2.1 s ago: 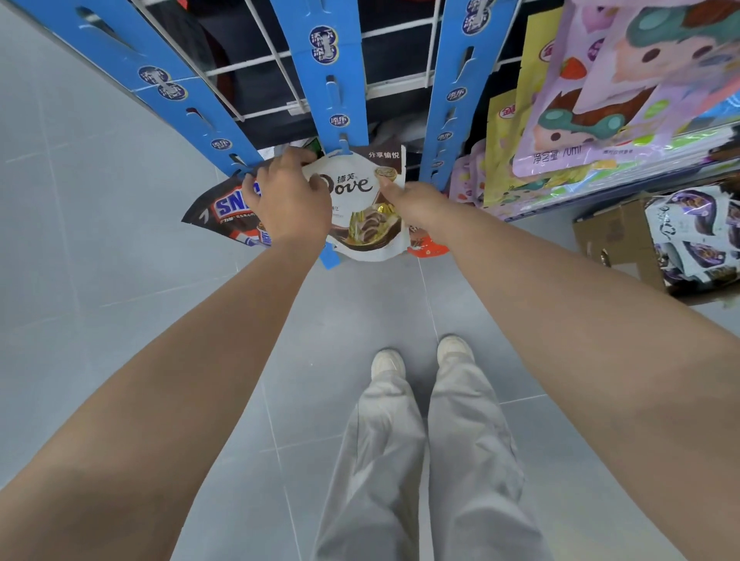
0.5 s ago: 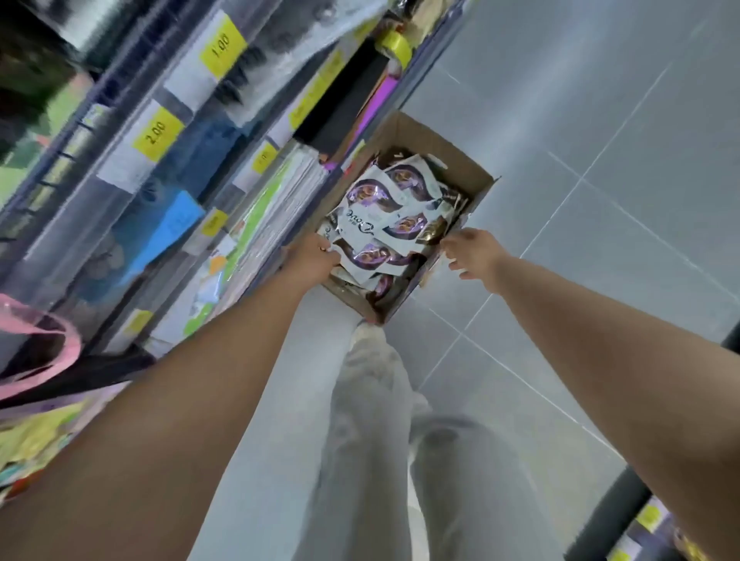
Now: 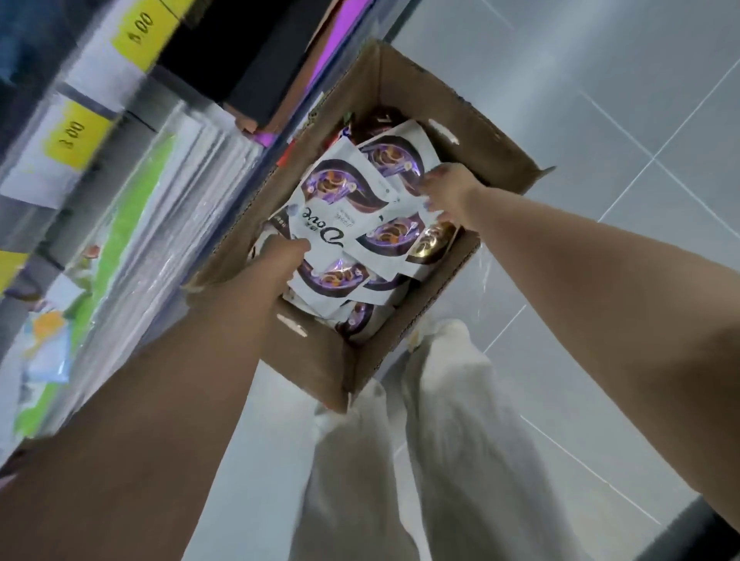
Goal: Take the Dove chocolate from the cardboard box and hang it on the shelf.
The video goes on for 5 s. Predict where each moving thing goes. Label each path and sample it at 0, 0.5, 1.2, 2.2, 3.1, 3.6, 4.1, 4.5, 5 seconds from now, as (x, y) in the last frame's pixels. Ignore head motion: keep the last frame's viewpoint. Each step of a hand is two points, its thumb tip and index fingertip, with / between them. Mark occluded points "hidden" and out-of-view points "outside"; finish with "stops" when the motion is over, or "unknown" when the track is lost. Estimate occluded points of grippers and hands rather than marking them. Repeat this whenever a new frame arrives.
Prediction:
white and purple Dove chocolate pouch: (327, 205) (331, 207) (135, 341) hidden hidden hidden hidden hidden hidden
white and purple Dove chocolate pouch: (399, 160) (397, 162) (303, 192) hidden hidden hidden hidden hidden hidden
left hand: (309, 241)/(300, 244) (305, 232)/(303, 233) (45, 295)/(33, 244) unknown
right hand: (416, 182)/(419, 180) (414, 164)/(427, 159) (453, 244)/(496, 248) unknown

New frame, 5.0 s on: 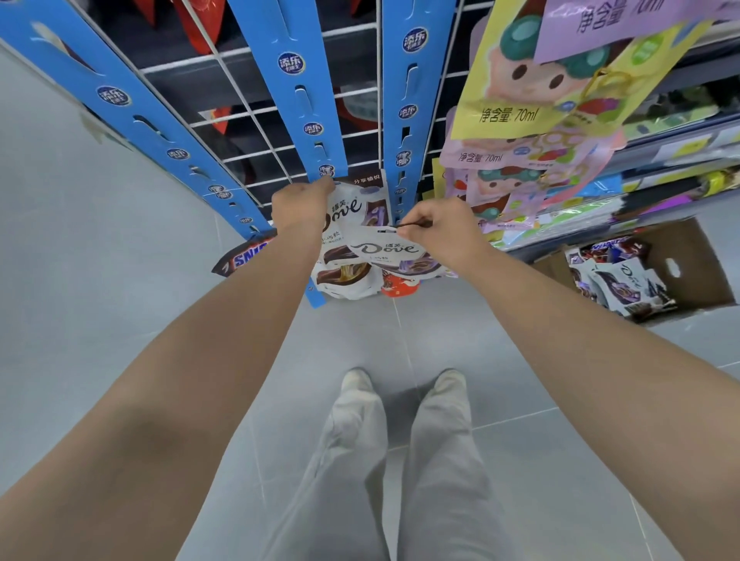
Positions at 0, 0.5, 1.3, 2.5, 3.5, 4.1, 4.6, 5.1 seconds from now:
white and purple Dove chocolate pouch: (351, 209) (342, 224) (341, 269) (341, 269) hidden hidden hidden hidden
white and purple Dove chocolate pouch: (393, 252) (389, 259) (337, 220) (342, 212) hidden hidden hidden hidden
white and purple Dove chocolate pouch: hidden hidden hidden hidden (623, 283) (623, 283) (611, 292) (622, 278)
white and gold Dove chocolate pouch: hidden hidden hidden hidden hidden (679, 297) (632, 311) (662, 291)
left hand: (331, 179)/(322, 191) (334, 187)/(329, 196) (309, 165)/(317, 166) (302, 180)/(309, 167) (722, 247)/(711, 237) (671, 254)/(669, 249) (627, 273)/(640, 268) (637, 255)/(641, 256)
right hand: (400, 227)/(399, 225) (392, 234)/(392, 232) (346, 174)/(349, 170) (364, 173)/(374, 167) outside (701, 286)/(691, 282) (648, 293)/(662, 291) (692, 290)/(684, 288)

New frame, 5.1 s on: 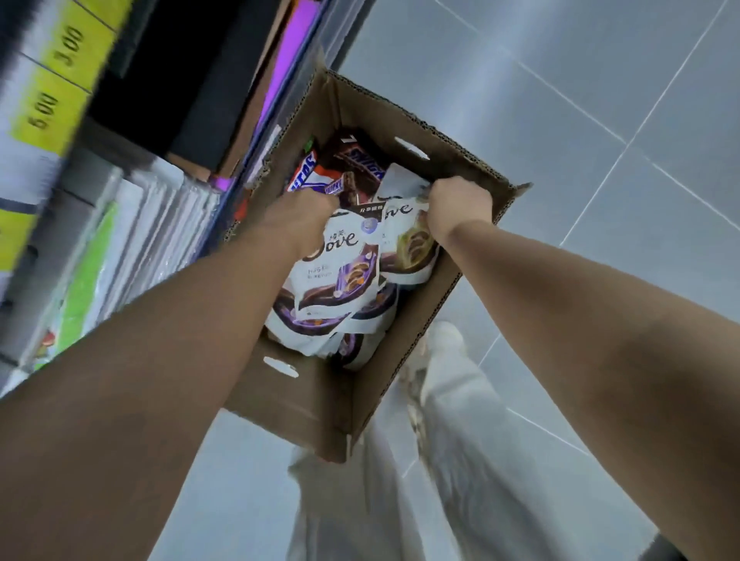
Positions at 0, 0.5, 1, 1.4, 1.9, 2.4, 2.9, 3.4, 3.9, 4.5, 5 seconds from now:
white and purple Dove chocolate pouch: (336, 263) outside hidden hidden hidden hidden hidden hidden hidden hidden hidden
white and gold Dove chocolate pouch: (406, 238) (182, 332) hidden hidden hidden hidden hidden hidden hidden hidden hidden
left hand: (311, 220)/(327, 205) outside unknown
right hand: (443, 204)/(436, 199) (218, 204)/(234, 307) unknown

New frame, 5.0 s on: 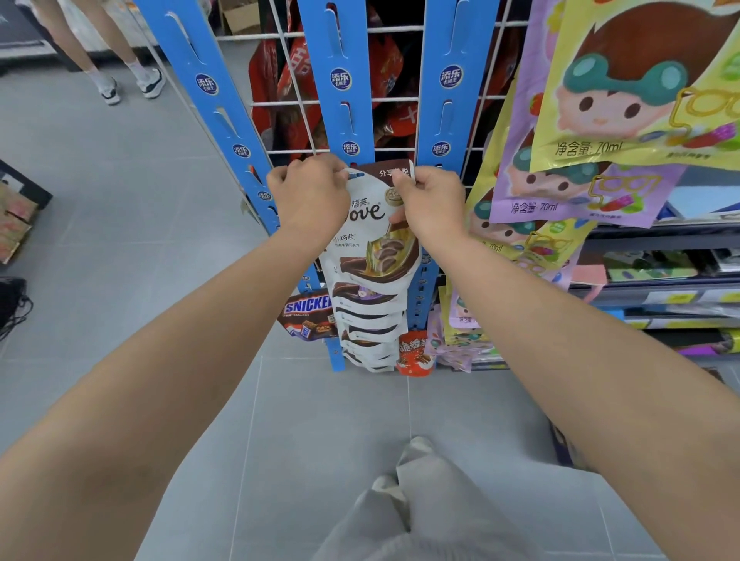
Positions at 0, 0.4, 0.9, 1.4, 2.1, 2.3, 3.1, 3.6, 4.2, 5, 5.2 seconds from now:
white and gold Dove chocolate pouch: (370, 226) (364, 237) (352, 229) stops
white and purple Dove chocolate pouch: (596, 411) (596, 411) (596, 411) (596, 411) (596, 411) (596, 411) (608, 416) (682, 384) (731, 416) (415, 376) (385, 286)
white and purple Dove chocolate pouch: hidden hidden hidden hidden (671, 440) (671, 440) (643, 434) (726, 383) outside (547, 339) (535, 282)
left hand: (333, 159)/(339, 165) (315, 185)/(315, 181) (500, 290)/(500, 297) outside (715, 394)/(708, 391) (671, 391)/(673, 388) (632, 403)/(634, 405) (693, 366)/(694, 374) outside/(709, 375) (393, 283)/(387, 275) (344, 229)/(345, 234)
right hand: (396, 174)/(402, 203) (406, 205)/(404, 208) (526, 327)/(511, 331) outside outside (721, 432)/(711, 429) (663, 426)/(657, 426) (725, 387)/(734, 394) outside (617, 275)/(594, 274) (609, 227)/(584, 224)

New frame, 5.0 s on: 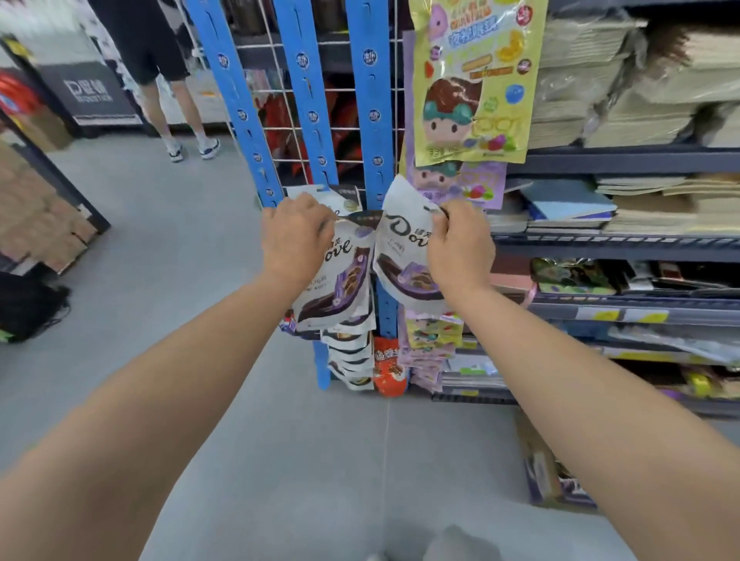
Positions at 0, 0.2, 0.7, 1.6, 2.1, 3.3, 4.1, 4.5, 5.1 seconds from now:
white and purple Dove chocolate pouch: (335, 275) (327, 228) (317, 182) (313, 163) (301, 180) (296, 216) stops
white and purple Dove chocolate pouch: (409, 249) (404, 216) (355, 205) (343, 200) (339, 199) (316, 149) (314, 132) (317, 149) (300, 157)
left hand: (324, 213)/(325, 216) (304, 190)/(308, 199) (306, 138)/(307, 137) (315, 125)/(312, 138) (315, 136)/(309, 145) (303, 92)/(305, 86) (306, 78)/(305, 93) (293, 87)/(302, 96) (308, 120)/(314, 116)
right hand: (445, 211)/(442, 217) (445, 187)/(439, 191) (372, 166)/(371, 170) (360, 160)/(359, 163) (351, 154)/(351, 156) (341, 90)/(341, 91) (333, 62)/(333, 67) (337, 86)/(338, 90) (347, 133)/(359, 130)

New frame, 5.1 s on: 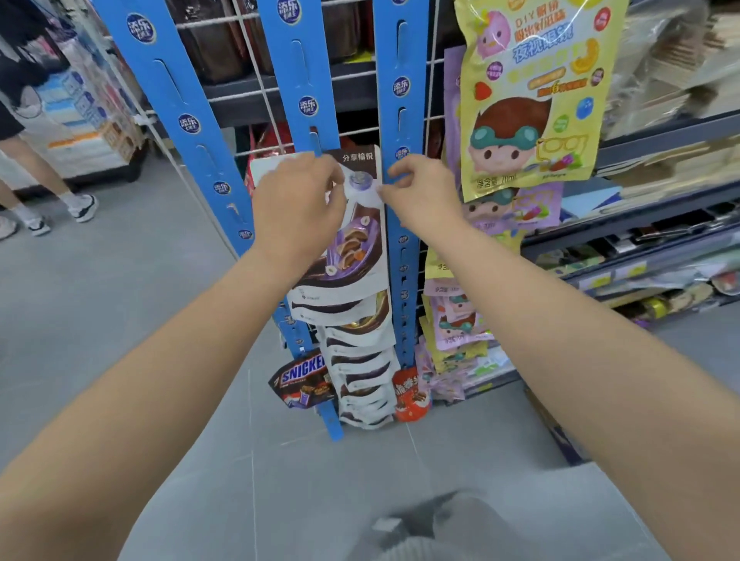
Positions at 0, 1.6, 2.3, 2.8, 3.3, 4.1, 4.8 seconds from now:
white and purple Dove chocolate pouch: (335, 228) hidden hidden hidden hidden (390, 260) (390, 260)
white and gold Dove chocolate pouch: hidden (618, 384) (583, 405) (644, 352) (734, 309) (506, 374) (372, 183)
white and purple Dove chocolate pouch: hidden (665, 382) (640, 407) (667, 361) (736, 304) (540, 361) (469, 155)
left hand: (334, 178)/(334, 169) (624, 356)/(628, 358) (596, 390)/(591, 388) (633, 345)/(639, 348) (704, 288)/(705, 293) (488, 329)/(480, 317) (301, 104)/(302, 105)
right hand: (376, 181)/(384, 172) (679, 380)/(675, 383) (661, 398)/(660, 401) (677, 358)/(674, 362) outside (525, 316)/(530, 333) (525, 92)/(511, 100)

